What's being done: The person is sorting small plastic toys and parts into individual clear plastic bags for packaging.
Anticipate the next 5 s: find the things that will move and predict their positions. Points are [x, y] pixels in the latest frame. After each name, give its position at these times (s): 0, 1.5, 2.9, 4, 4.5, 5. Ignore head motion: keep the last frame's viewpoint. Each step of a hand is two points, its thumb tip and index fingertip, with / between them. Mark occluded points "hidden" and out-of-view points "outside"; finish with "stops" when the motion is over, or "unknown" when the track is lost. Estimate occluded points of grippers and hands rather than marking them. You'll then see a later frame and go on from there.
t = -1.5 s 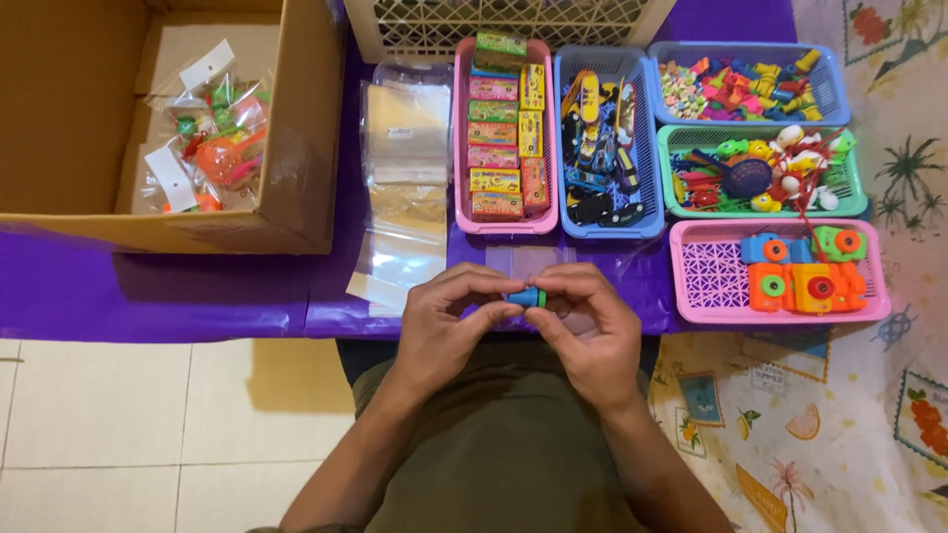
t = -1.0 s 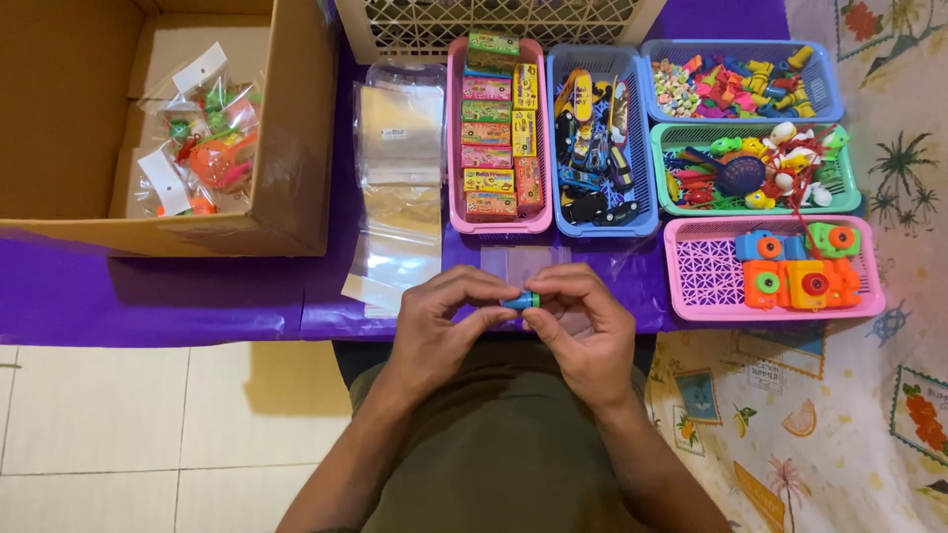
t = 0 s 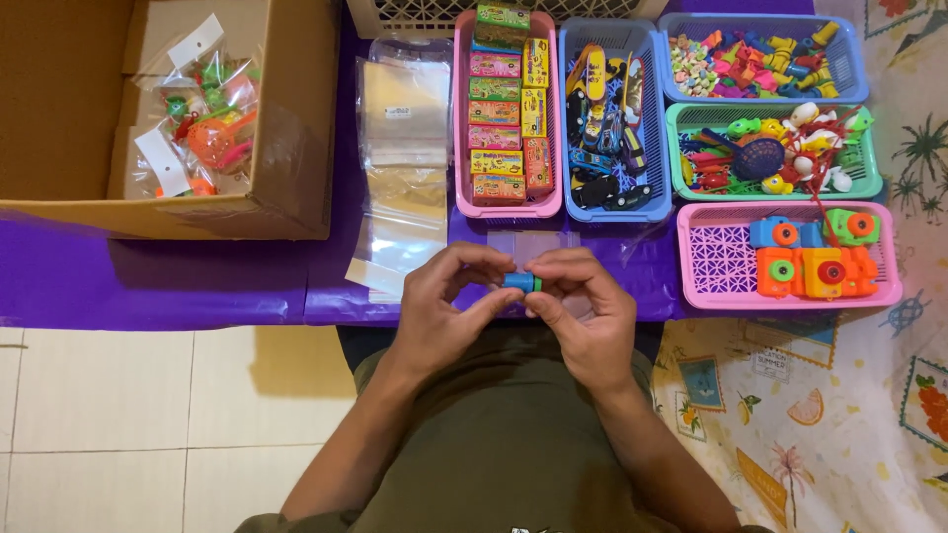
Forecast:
left hand: [522, 290]/[508, 257] [523, 291]/[525, 286] [523, 296]/[523, 274] [522, 297]/[515, 277] stops

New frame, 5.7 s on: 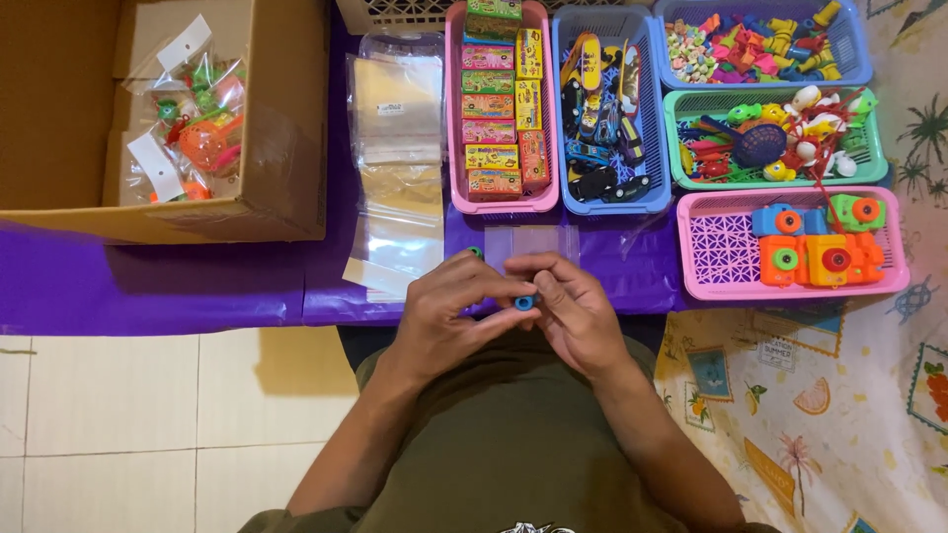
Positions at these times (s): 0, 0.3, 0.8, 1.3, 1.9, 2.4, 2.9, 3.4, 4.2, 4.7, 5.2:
blue toy stamp with green rim: [524, 302] [518, 298] [519, 297] [445, 252] [452, 253] stops
green toy stamp with yellow rim: [476, 253] [476, 253] [476, 253] [476, 253] [476, 253] [491, 256] [588, 259] [586, 268] [563, 274] [546, 275] [529, 276]
small clear plastic bag: [530, 249] [530, 249] [530, 249] [530, 249] [530, 249] [530, 249] [551, 256] [559, 253] stops
left hand: [535, 305]/[536, 286] [532, 304]/[525, 282] [527, 304]/[521, 277] [450, 260]/[443, 245] [455, 264]/[452, 245] [471, 273]/[463, 231] [552, 280]/[553, 255] [552, 266]/[548, 263] [555, 265]/[554, 260] stops
right hand: [543, 273]/[514, 263] [521, 311]/[516, 269] [524, 299]/[516, 272] [554, 259]/[544, 245] [520, 279]/[511, 261] [489, 264]/[485, 247] [591, 267]/[591, 256] [582, 276]/[586, 264] [579, 276]/[575, 266] [573, 279]/[567, 264] [577, 276]/[568, 257]

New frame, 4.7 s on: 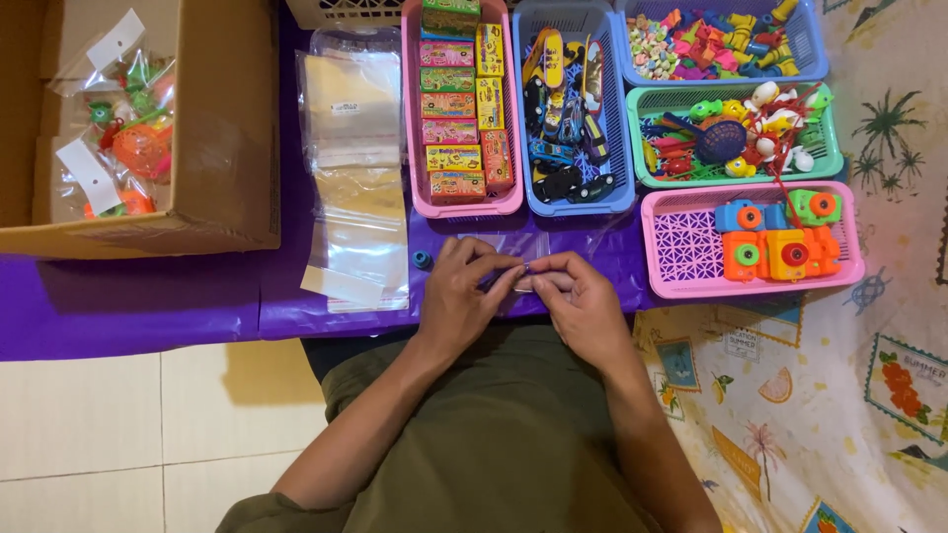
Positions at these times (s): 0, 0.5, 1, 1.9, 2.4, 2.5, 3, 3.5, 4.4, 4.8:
blue toy stamp with green rim: [422, 259] [422, 259] [422, 259] [416, 270] [453, 270] [473, 275] [565, 268] [520, 268] [503, 265] [501, 258]
green toy stamp with yellow rim: [510, 280] [494, 281] [477, 282] [477, 282] [487, 284] [502, 290] [483, 287] [480, 284] [496, 283] [495, 283]
small clear plastic bag: [515, 262] [513, 262] [503, 267] [494, 271] [501, 275] [511, 276] stops
left hand: [517, 268]/[518, 263] [519, 269]/[519, 262] [517, 269]/[517, 261] [438, 269]/[430, 250] [484, 271]/[478, 237] [505, 278]/[496, 242] [483, 278]/[474, 249] [491, 293]/[471, 246] [510, 305]/[485, 236] [515, 302]/[501, 247]
right hand: [539, 282]/[533, 267] [543, 279]/[534, 259] [548, 294]/[557, 224] [538, 294]/[547, 230] [535, 290]/[545, 249] [502, 332]/[521, 257] [563, 278]/[576, 254] [527, 274]/[537, 262] [530, 283]/[544, 279] [532, 283]/[546, 288]

